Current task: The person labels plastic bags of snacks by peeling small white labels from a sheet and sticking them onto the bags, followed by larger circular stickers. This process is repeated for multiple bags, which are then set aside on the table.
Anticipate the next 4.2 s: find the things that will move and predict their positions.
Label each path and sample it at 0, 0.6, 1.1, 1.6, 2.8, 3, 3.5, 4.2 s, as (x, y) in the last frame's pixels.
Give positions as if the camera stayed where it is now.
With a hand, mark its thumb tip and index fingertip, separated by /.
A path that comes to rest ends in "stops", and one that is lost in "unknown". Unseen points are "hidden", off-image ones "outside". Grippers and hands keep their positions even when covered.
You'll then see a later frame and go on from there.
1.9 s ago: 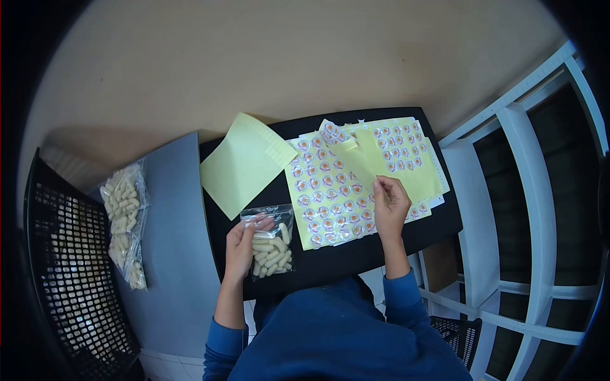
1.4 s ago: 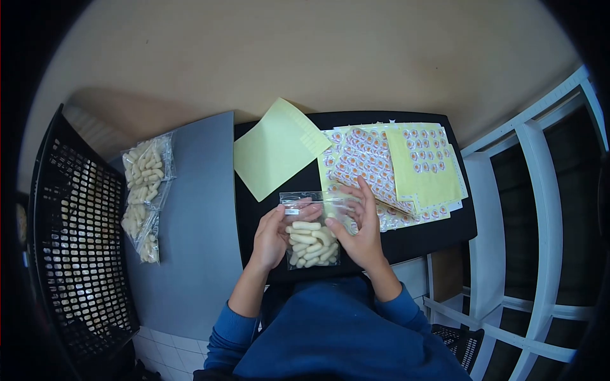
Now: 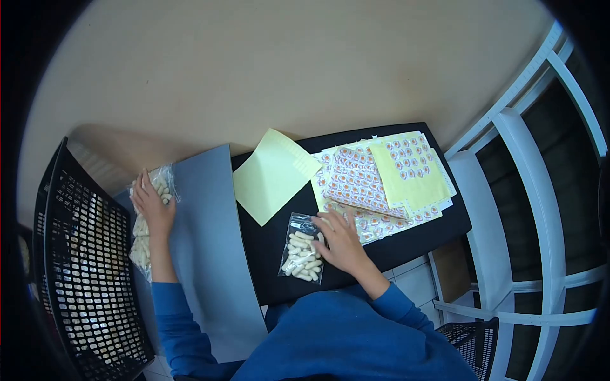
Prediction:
yellow sheet of large round stickers: (415, 170) (415, 170) (420, 170) (412, 195) (430, 253) (427, 252) (430, 251) (424, 206)
left hand: (167, 197)/(145, 169) (331, 234)/(331, 200) (383, 205)/(376, 193) (400, 217)/(403, 210) (402, 275)/(410, 271) (400, 274)/(408, 266) (400, 266)/(411, 265) (391, 222)/(388, 194)
right hand: (317, 241)/(317, 220) (412, 204)/(427, 190) (432, 211)/(431, 207) (421, 258)/(427, 248) (450, 287)/(453, 287) (451, 290)/(453, 290) (452, 289)/(452, 289) (450, 246)/(479, 246)

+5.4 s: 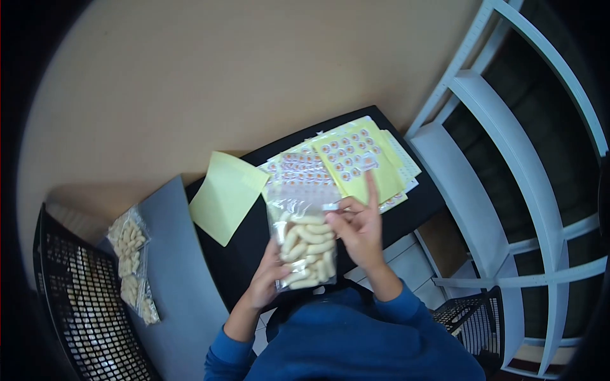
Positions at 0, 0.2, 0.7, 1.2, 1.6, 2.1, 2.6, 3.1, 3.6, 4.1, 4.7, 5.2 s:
clear bag of snacks: (304, 240) (300, 232) (273, 246) (293, 214) (290, 203) (293, 208) (292, 202) (294, 221) (479, 249) hidden hidden hidden
clear bag of snacks: (129, 231) (129, 231) (129, 231) (129, 231) (129, 231) (129, 231) (129, 231) (129, 231) (129, 231) (129, 231) (129, 233) (187, 226)
left hand: (290, 272)/(290, 224) (287, 239)/(286, 200) (244, 207)/(273, 205) (257, 214)/(278, 194) (248, 210)/(266, 189) (253, 214)/(269, 193) (279, 231)/(267, 192) (281, 225)/(282, 204) (276, 213)/(260, 189) (259, 200)/(244, 182) (130, 231)/(117, 210) (156, 227)/(153, 226)
right hand: (330, 217)/(369, 173) (320, 215)/(368, 159) (283, 218)/(330, 147) (292, 176)/(347, 117) (280, 211)/(286, 209) (284, 214)/(291, 212) (281, 207)/(288, 177) (286, 238)/(314, 167) (481, 257)/(505, 251) (479, 326)/(484, 332) (416, 175)/(420, 165) (210, 218)/(207, 187)

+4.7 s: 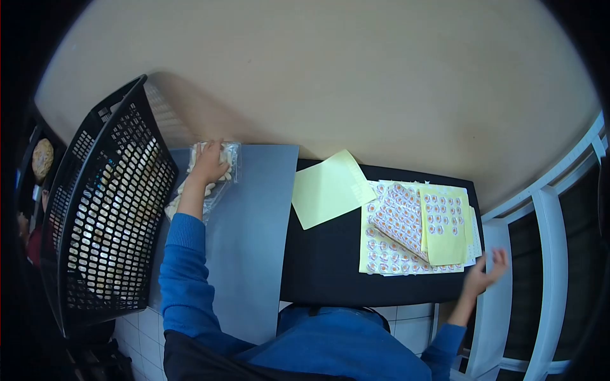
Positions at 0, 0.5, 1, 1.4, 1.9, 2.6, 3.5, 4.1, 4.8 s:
clear bag of snacks: (216, 162) (323, 194) (381, 223) (377, 225) (379, 225) (381, 219) (335, 256) stops
yellow sheet of small white labels: (330, 189) (330, 189) (330, 189) (330, 189) (330, 189) (330, 189) (334, 183) (339, 156) (341, 160)
left hand: (223, 161)/(222, 136) (304, 180)/(298, 177) (374, 219)/(365, 194) (380, 228)/(373, 189) (376, 225)/(362, 182) (376, 216)/(340, 152) (327, 233)/(332, 218) (337, 180)/(351, 171) (346, 188)/(359, 184)
right hand: (488, 255)/(494, 249) (367, 206)/(379, 180) (395, 220)/(400, 213) (393, 227)/(398, 223) (391, 227)/(395, 223) (388, 225)/(391, 220) (359, 208)/(370, 192) (362, 196)/(361, 192) (374, 199)/(381, 182)

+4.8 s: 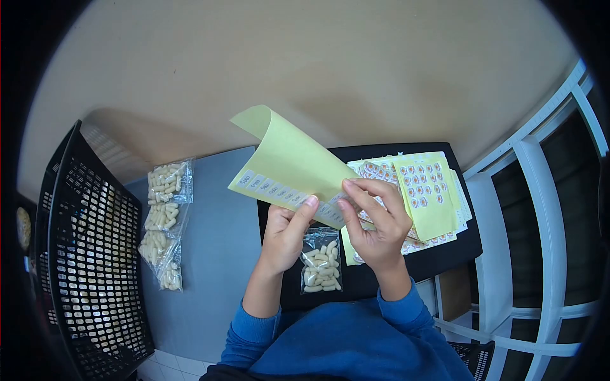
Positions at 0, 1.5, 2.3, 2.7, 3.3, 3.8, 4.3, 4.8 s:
clear bag of snacks: (321, 262) (321, 262) (321, 262) (323, 261) (321, 273) (375, 232) (370, 228) (376, 225)
yellow sheet of small white labels: (293, 168) (290, 192) (312, 179) (309, 184) stops
left hand: (308, 198)/(323, 188) (285, 189)/(292, 182) (271, 180)/(247, 157) (270, 182)/(251, 159) (283, 184)/(264, 161) (365, 216)/(371, 199) (354, 207)/(370, 198) (356, 214)/(370, 204)
right hand: (344, 202)/(347, 183) (370, 195)/(395, 165) (335, 178)/(376, 148) (327, 238)/(331, 226) (334, 246)/(337, 208) (395, 199)/(424, 164) (370, 209)/(370, 207) (365, 210)/(368, 208)

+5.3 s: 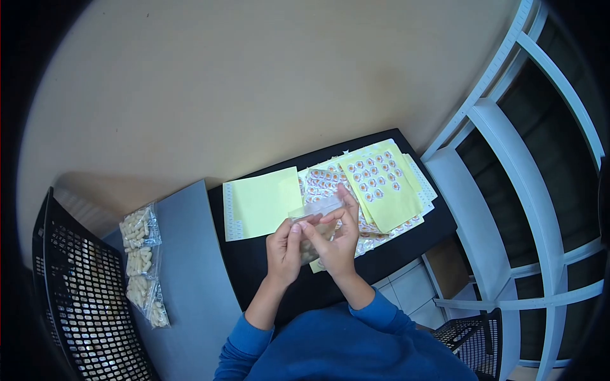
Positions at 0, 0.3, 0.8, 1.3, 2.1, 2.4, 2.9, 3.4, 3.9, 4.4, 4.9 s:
clear bag of snacks: (315, 231) (296, 256) (293, 270) (271, 287) (271, 287) (271, 287) (271, 287) (271, 287) (271, 287) (271, 287) (293, 271)
yellow sheet of large round stickers: (382, 187) (382, 187) (382, 187) (383, 184) (302, 223) (304, 227) (297, 230) (298, 239) (299, 236) (278, 211) (376, 167)
left hand: (298, 225)/(311, 218) (281, 239)/(290, 239) (282, 257)/(266, 235) (280, 253)/(267, 232) (312, 279)/(321, 253) (310, 292)/(329, 265) (299, 291)/(316, 262) (299, 293)/(316, 278) (302, 294)/(318, 278) (290, 270)/(292, 269) (298, 277)/(267, 245)
right hand: (305, 225)/(316, 222) (389, 207)/(410, 196) (405, 227)/(411, 205) (409, 218)/(407, 205) (365, 250)/(362, 240) (347, 239)/(354, 215) (313, 268)/(310, 253) (312, 267)/(318, 261) (330, 242)/(336, 241) (355, 233)/(343, 222) (412, 193)/(406, 180)

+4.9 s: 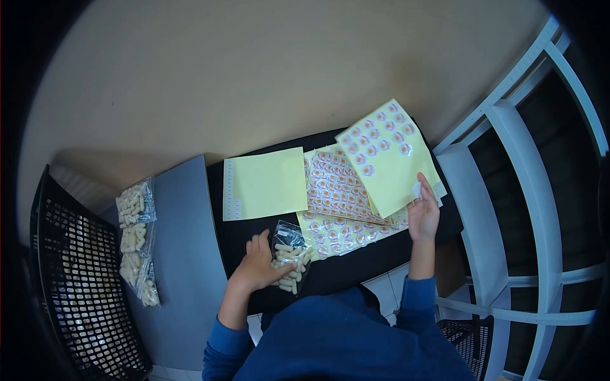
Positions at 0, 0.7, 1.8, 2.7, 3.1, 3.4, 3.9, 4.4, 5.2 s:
clear bag of snacks: (290, 259) (292, 241) (291, 245) (283, 237) (292, 241) (294, 240) (286, 238) (293, 239) (466, 365)
yellow sheet of large round stickers: (388, 156) (389, 169) stops
left hand: (295, 266)/(265, 229) (292, 250)/(286, 228) (282, 241)/(290, 231) (285, 237)/(280, 224) (293, 245)/(284, 221) (297, 254)/(285, 218) (287, 240)/(279, 219) (299, 252)/(284, 219) (295, 251)/(285, 221)
right hand: (424, 189)/(419, 174) (395, 207)/(393, 204) (303, 251)/(299, 245) (295, 249)/(315, 226) (296, 242)/(320, 205) (300, 237)/(329, 200) (295, 254)/(320, 206) (301, 244)/(324, 206) (463, 360)/(469, 364)

